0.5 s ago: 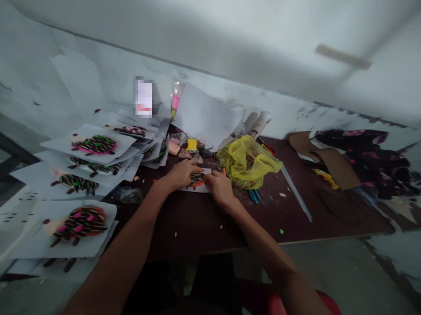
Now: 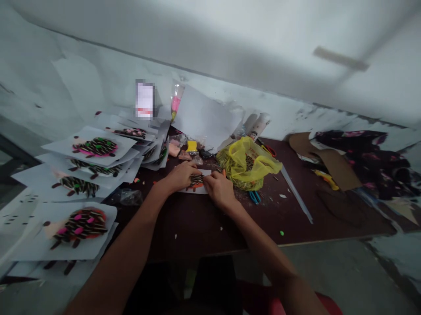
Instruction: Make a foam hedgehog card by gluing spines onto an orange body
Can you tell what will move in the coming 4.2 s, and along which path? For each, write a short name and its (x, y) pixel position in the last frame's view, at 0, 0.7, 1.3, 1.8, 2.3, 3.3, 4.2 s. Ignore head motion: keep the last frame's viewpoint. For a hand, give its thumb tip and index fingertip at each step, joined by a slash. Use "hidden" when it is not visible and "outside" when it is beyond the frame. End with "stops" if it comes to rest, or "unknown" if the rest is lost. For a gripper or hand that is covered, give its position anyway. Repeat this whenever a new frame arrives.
thin brown twig spine: hidden hidden (218, 165) (217, 171) (206, 170) (200, 180) (197, 180)
left hand: (195, 177)/(202, 176) (184, 167)/(190, 168) (184, 163)/(189, 165) (185, 162)/(193, 164) (207, 173)/(206, 174) (187, 164)/(194, 164) (182, 169)/(193, 168)
right hand: (206, 180)/(204, 181) (220, 170)/(213, 169) (220, 167)/(216, 167) (216, 171)/(216, 172) (209, 169)/(211, 174) (203, 181)/(200, 181) (199, 181)/(198, 185)

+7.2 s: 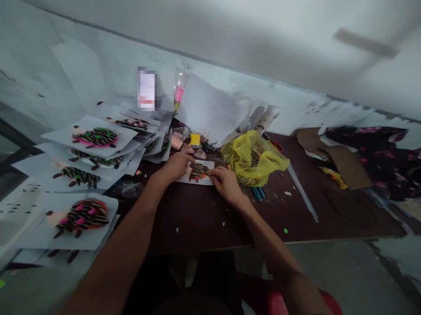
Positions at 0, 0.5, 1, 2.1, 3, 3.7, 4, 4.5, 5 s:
thin brown twig spine: hidden hidden hidden hidden (221, 172) (219, 170) (218, 167) (209, 172) (207, 174)
right hand: (210, 175)/(205, 175) (207, 175)/(204, 177) (206, 176)/(205, 179) (226, 170)/(223, 170) (224, 174)/(222, 174) (219, 167)/(221, 169) (217, 166)/(220, 170) (213, 174)/(211, 175) (209, 174)/(208, 176)

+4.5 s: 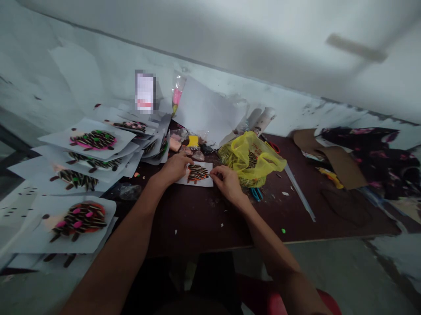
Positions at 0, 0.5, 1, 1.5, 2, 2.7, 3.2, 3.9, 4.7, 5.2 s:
right hand: (211, 175)/(209, 176) (208, 175)/(206, 177) (207, 175)/(206, 179) (207, 176)/(206, 179) (208, 176)/(208, 179) (206, 175)/(205, 177) (207, 176)/(203, 177) (210, 174)/(206, 174) (206, 178)/(198, 175) (206, 177)/(198, 175)

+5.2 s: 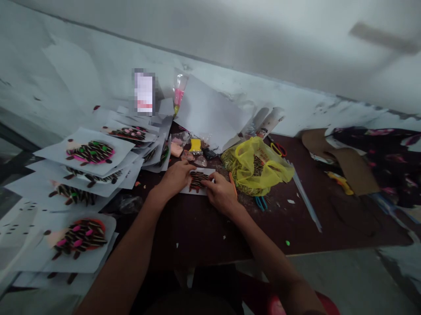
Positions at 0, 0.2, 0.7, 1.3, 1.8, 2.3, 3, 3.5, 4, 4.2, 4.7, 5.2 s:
left hand: (188, 172)/(196, 169) (188, 172)/(196, 170) (188, 170)/(195, 170) (188, 171)/(195, 170) (188, 170)/(195, 170) (188, 170)/(196, 170) (188, 171)/(195, 170) (188, 171)/(195, 171) (188, 172)/(195, 171) (188, 171)/(196, 169) (194, 179)/(207, 180) (194, 178)/(206, 179)
right hand: (207, 186)/(200, 183) (216, 180)/(208, 176) (212, 185)/(206, 181) (206, 183)/(205, 184) (206, 183)/(204, 185) (203, 184)/(202, 184) (208, 187)/(203, 183) (205, 185)/(204, 185) (203, 183)/(204, 184) stops

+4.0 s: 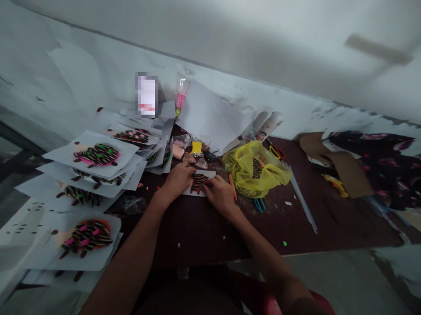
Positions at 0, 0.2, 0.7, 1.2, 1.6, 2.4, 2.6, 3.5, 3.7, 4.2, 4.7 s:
left hand: (189, 174)/(196, 172) (189, 173)/(197, 171) (195, 180)/(207, 181) (195, 180)/(206, 181) (195, 179)/(207, 181) (195, 179)/(206, 181) (195, 179)/(206, 181) (193, 179)/(205, 182) (193, 179)/(204, 182) (187, 173)/(200, 172) (186, 172)/(197, 172)
right hand: (204, 185)/(205, 186) (204, 184)/(205, 186) (205, 185)/(204, 185) (205, 183)/(205, 183) (205, 182)/(205, 184) (206, 182)/(204, 182) (211, 180)/(208, 181) (208, 186)/(202, 181) (208, 185)/(201, 182) (214, 180)/(209, 178) (213, 182)/(209, 183)

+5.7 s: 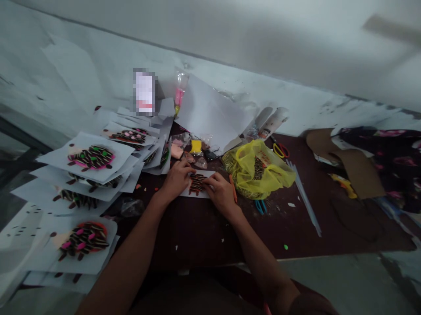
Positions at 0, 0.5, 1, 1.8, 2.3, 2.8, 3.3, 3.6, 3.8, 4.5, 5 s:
clear bag of pale pink clay: (179, 145) (179, 145) (179, 145) (179, 145) (179, 145) (179, 145) (179, 145) (179, 145) (179, 145) (181, 144) (195, 148)
left hand: (186, 173)/(197, 173) (186, 173)/(196, 173) (186, 173)/(197, 173) (185, 171)/(194, 171) (183, 169)/(194, 167) (188, 170)/(200, 167) (188, 171)/(199, 171) (185, 170)/(195, 170) (184, 170)/(194, 168) (181, 167)/(192, 164) (195, 151)/(194, 146)
right hand: (203, 184)/(200, 183) (203, 184)/(200, 186) (203, 182)/(201, 184) (222, 178)/(217, 175) (224, 178)/(219, 175) (218, 178)/(213, 177) (200, 165)/(201, 161) (206, 157)/(206, 155) (207, 158)/(205, 153) (186, 134)/(187, 132) (201, 146)/(206, 148)

